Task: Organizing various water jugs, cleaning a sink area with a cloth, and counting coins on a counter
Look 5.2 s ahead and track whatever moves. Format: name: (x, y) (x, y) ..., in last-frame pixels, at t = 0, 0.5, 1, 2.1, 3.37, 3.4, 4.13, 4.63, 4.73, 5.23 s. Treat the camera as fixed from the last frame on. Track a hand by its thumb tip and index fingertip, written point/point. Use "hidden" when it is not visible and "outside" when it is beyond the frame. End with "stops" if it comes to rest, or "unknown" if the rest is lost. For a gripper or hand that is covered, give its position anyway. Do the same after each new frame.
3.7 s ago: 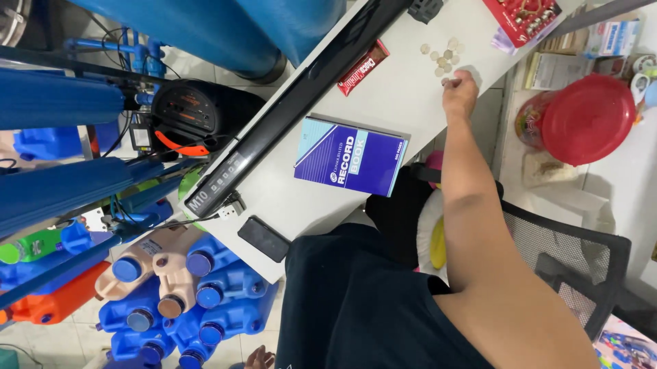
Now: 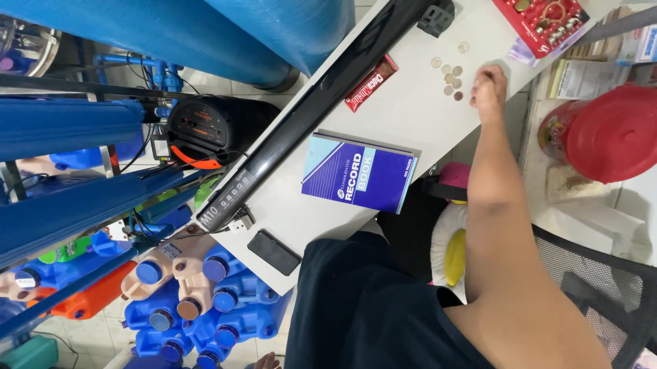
right hand: (482, 81)/(479, 74) (451, 91)/(457, 91) (453, 100)/(458, 96) (460, 92)/(466, 88) (470, 82)/(469, 75) (472, 83)/(473, 72) (451, 70)/(453, 63) (452, 67)/(449, 68) (419, 94)/(420, 86) (301, 237)/(295, 234)

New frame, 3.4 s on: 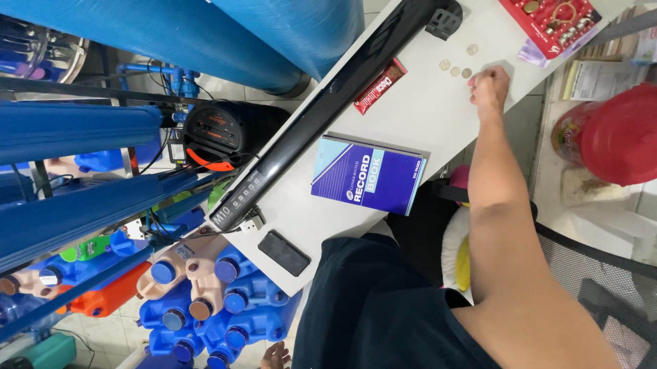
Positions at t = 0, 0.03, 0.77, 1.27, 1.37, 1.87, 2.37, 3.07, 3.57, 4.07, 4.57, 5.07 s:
left hand: (279, 337)/(279, 344) (279, 337)/(279, 344) (285, 338)/(289, 334) (306, 324)/(305, 326) (309, 318)/(308, 319) (311, 313)/(311, 310) outside/(337, 365) outside/(363, 363) (353, 348)/(360, 342) (374, 307)/(384, 296) (392, 316)/(398, 306) (405, 318)/(406, 306)
right hand: (482, 80)/(481, 73) (484, 81)/(485, 70) (462, 68)/(464, 62) (463, 65)/(461, 66) (431, 92)/(431, 85) (314, 234)/(308, 231) (312, 294)/(302, 295) (248, 333)/(252, 333) (233, 289)/(234, 282) (243, 322)/(245, 312) (272, 341)/(273, 331) (275, 348)/(272, 342)

